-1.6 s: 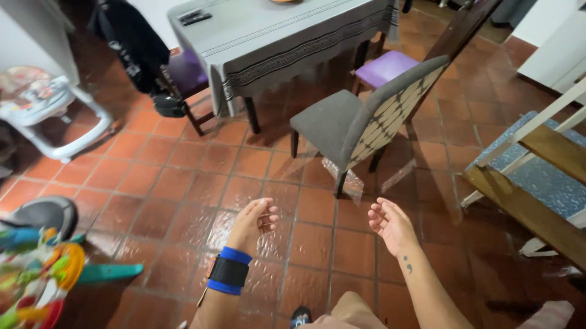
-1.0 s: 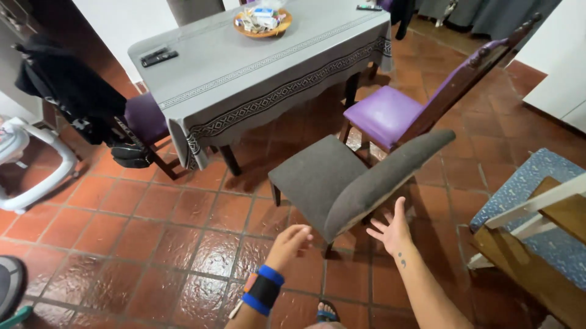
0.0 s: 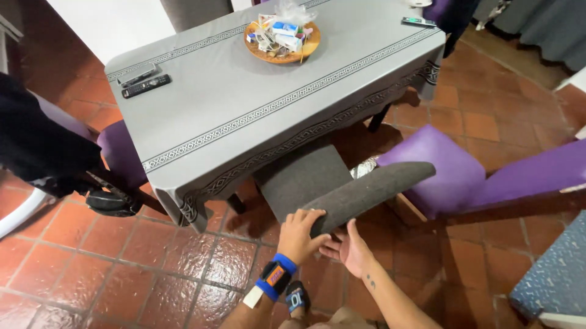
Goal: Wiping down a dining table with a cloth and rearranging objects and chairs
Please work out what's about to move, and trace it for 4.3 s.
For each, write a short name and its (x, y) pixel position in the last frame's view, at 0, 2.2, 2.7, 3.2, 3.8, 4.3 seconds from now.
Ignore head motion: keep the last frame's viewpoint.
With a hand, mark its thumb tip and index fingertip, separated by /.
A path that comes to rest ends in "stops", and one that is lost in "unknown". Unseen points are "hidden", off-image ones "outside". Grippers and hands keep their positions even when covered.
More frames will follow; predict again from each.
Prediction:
gray upholstered chair: (353, 195) hidden (309, 123) (315, 115) (330, 93) (330, 93)
purple padded wooden chair: (485, 183) (449, 154) (413, 72) stops
right hand: (352, 219)/(326, 220) (460, 174)/(475, 180) (438, 51)/(424, 62) (441, 32)/(443, 29) (425, 22)/(428, 16) (415, 11)/(416, 5)

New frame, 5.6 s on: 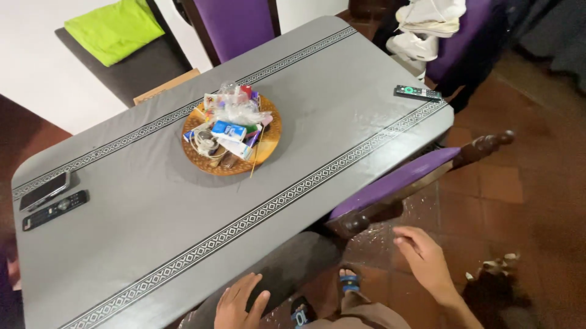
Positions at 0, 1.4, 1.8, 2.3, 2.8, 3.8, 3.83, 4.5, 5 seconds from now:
black remote with green ring: (417, 92) (417, 92) (411, 92) (412, 92) (395, 93) (229, 223) (220, 226) (68, 257) (57, 252)
left hand: (266, 286)/(264, 275) (442, 115)/(428, 106) (474, 100)/(456, 94) (488, 116)/(468, 116) (498, 149)/(481, 147) outside outside outside outside
right hand: (401, 243)/(394, 232) (439, 99)/(435, 79) (424, 105)/(413, 87) (420, 101)/(408, 88) (413, 101)/(386, 91) (251, 229)/(221, 212) (243, 232)/(213, 216) (86, 269)/(77, 244) (60, 265)/(68, 234)

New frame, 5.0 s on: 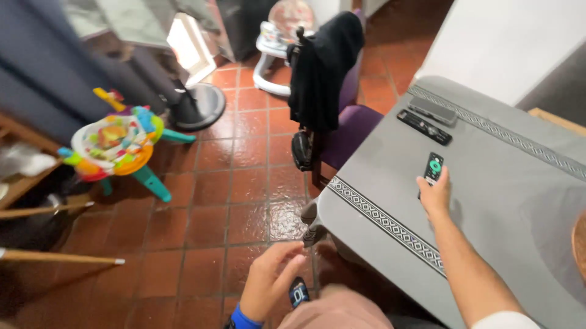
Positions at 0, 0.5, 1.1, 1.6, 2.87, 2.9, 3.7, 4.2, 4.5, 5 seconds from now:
black remote with green ring: (432, 172) (420, 159) (407, 137) (407, 131) stops
left hand: (302, 260)/(303, 248) (299, 178)/(301, 175) (304, 164)/(306, 163) (314, 192)/(320, 188) outside outside unknown
right hand: (420, 178)/(444, 167) (413, 154)/(424, 151) (395, 148)/(408, 140) (406, 195)/(416, 186) outside outside unknown

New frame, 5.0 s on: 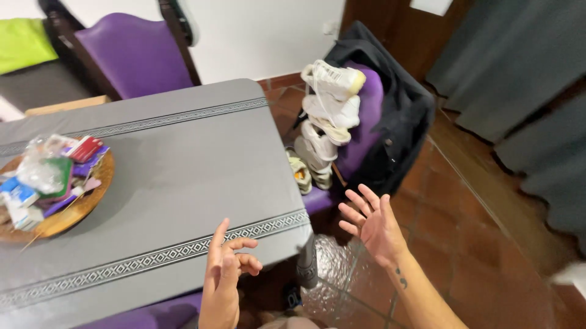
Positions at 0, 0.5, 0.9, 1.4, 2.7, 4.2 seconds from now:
left hand: (226, 253)/(224, 222) (229, 249)/(208, 226) (284, 303)/(242, 298) outside (303, 325)/(265, 318) outside/(249, 302)
right hand: (387, 196)/(360, 185) (330, 136)/(306, 143) (310, 124)/(291, 141) (321, 121)/(303, 139) (319, 134)/(299, 152) (306, 134)/(289, 154)

